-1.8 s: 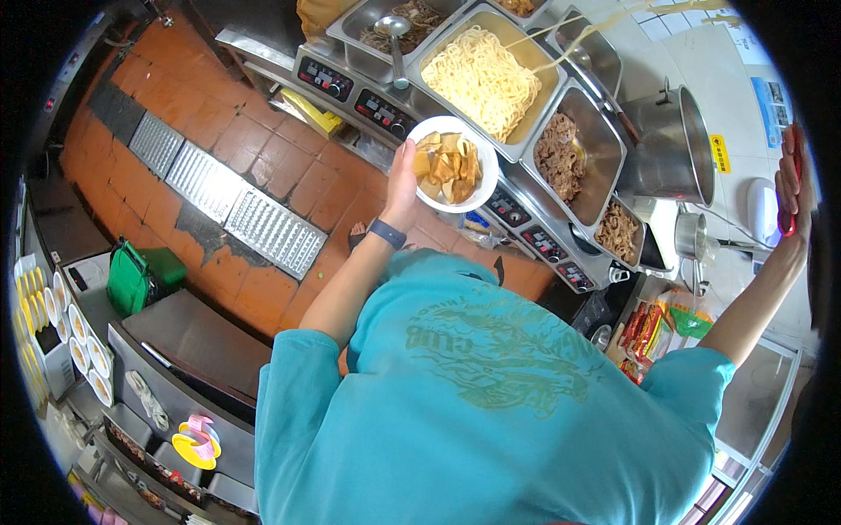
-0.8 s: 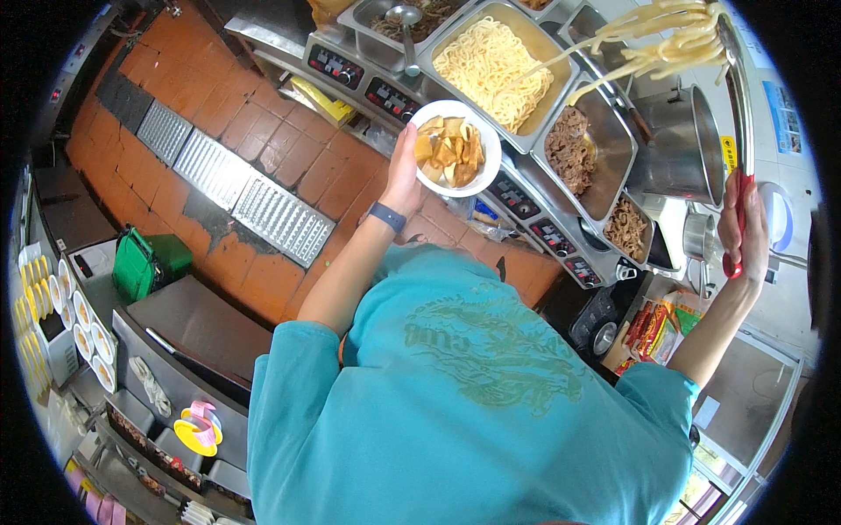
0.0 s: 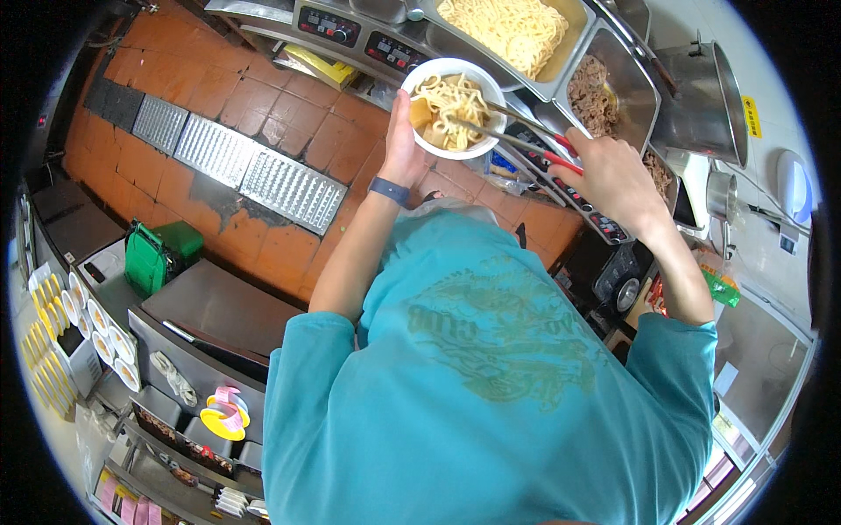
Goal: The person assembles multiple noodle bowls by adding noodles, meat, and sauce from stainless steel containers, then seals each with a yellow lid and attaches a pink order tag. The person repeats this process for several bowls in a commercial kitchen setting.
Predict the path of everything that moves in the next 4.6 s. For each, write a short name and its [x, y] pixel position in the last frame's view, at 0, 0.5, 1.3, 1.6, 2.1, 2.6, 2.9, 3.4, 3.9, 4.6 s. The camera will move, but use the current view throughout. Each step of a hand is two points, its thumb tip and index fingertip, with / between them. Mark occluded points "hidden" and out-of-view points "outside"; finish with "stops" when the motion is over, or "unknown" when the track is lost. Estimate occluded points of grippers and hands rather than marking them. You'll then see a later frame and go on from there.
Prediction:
white noodle bowl: [452, 109] [440, 107] [441, 95] [443, 92] [441, 88] [442, 87] [438, 92] [443, 91] stops
red-handled metal tongs: [528, 134] [534, 128] [595, 65] [632, 64] [717, 83] [644, 90] [513, 116] [567, 50] [623, 67] [700, 93]
portion of noodles: [453, 108] [439, 107] [441, 94] [443, 90] [441, 88] [442, 87] hidden hidden hidden hidden
portion of noodles: hidden hidden hidden [537, 3] outside [528, 9] [433, 88] [443, 89] stops
portion of noodles: hidden hidden hidden hidden hidden hidden hidden hidden [539, 8] outside
left hand: [397, 92]/[430, 87] [385, 94]/[421, 86] [387, 82]/[410, 74] [387, 78]/[410, 71] [390, 74]/[409, 68] [390, 73]/[410, 68] [379, 80]/[411, 73] [386, 76]/[414, 70] stops
right hand: [563, 166]/[583, 152] [585, 164]/[603, 146] [606, 88]/[608, 100] [646, 102]/[643, 119] [719, 104]/[707, 118] [666, 152]/[661, 155] [559, 156]/[577, 135] [582, 77]/[601, 79] [634, 92]/[632, 113] [706, 148]/[695, 155]

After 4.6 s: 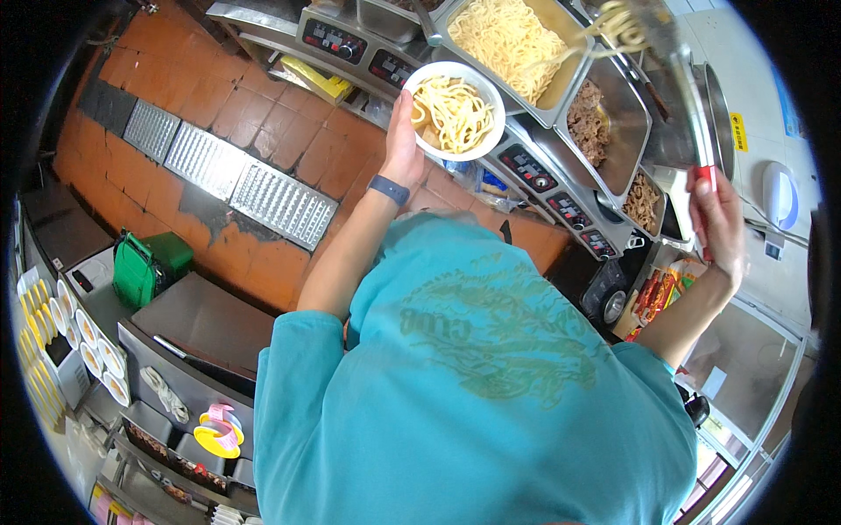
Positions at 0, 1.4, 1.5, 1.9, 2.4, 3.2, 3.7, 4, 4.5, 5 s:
white noodle bowl: [452, 112] [424, 121] [422, 119] [404, 118] [380, 127] [511, 174] [520, 180] [520, 178] [518, 175] [437, 169]
red-handled metal tongs: [695, 125] [484, 160] [497, 162] [619, 173] [616, 157] [601, 206] [614, 163] [619, 154] [608, 206] [606, 156]
portion of noodles: [612, 29] [426, 120] [423, 118] hidden hidden hidden hidden hidden hidden hidden
portion of sliced meat: hidden hidden hidden hidden hidden [574, 146] [526, 168] [526, 165] [524, 160] [437, 153]
left hand: [398, 93]/[421, 88] [371, 108]/[397, 100] [370, 108]/[397, 99] [355, 110]/[380, 101] [336, 126]/[349, 115] [480, 145]/[494, 148] [490, 151]/[502, 152] [489, 151]/[502, 150] [486, 144]/[500, 145] [386, 155]/[403, 148]
right hand: [699, 175]/[687, 181] [516, 206]/[536, 191] [528, 211]/[548, 193] [616, 202]/[622, 204] [621, 170]/[625, 174] [635, 250]/[629, 237] [629, 194]/[633, 188] [632, 180]/[634, 172] [636, 251]/[640, 231] [624, 172]/[636, 161]

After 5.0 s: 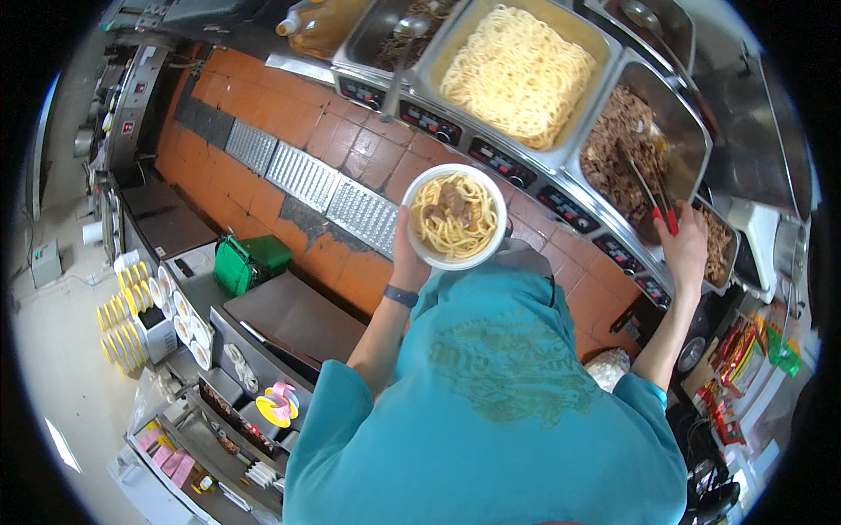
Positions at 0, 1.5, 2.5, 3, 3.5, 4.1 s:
white noodle bowl: [455, 217] [374, 113] [373, 112] [373, 110] [368, 112] [357, 112]
red-handled metal tongs: [650, 193] hidden hidden [564, 166] stops
long steel ladle: [401, 66] [420, 56] [431, 51] [414, 137] [430, 125] [404, 112]
portion of sliced meat: [455, 201] [373, 97] [371, 96] hidden hidden hidden
scoop of shredded brown topping: hidden [376, 36] [387, 24] [363, 109] [381, 113] [373, 111]
left hand: [401, 208]/[426, 197] [332, 118]/[357, 104] [327, 116]/[355, 101] [327, 115]/[354, 100] [323, 122]/[348, 105] [315, 126]/[338, 108]
right hand: [666, 214]/[683, 200] [480, 86]/[473, 102] [500, 106]/[487, 117] [481, 189]/[476, 192] [493, 198]/[494, 179] [466, 178]/[463, 179]

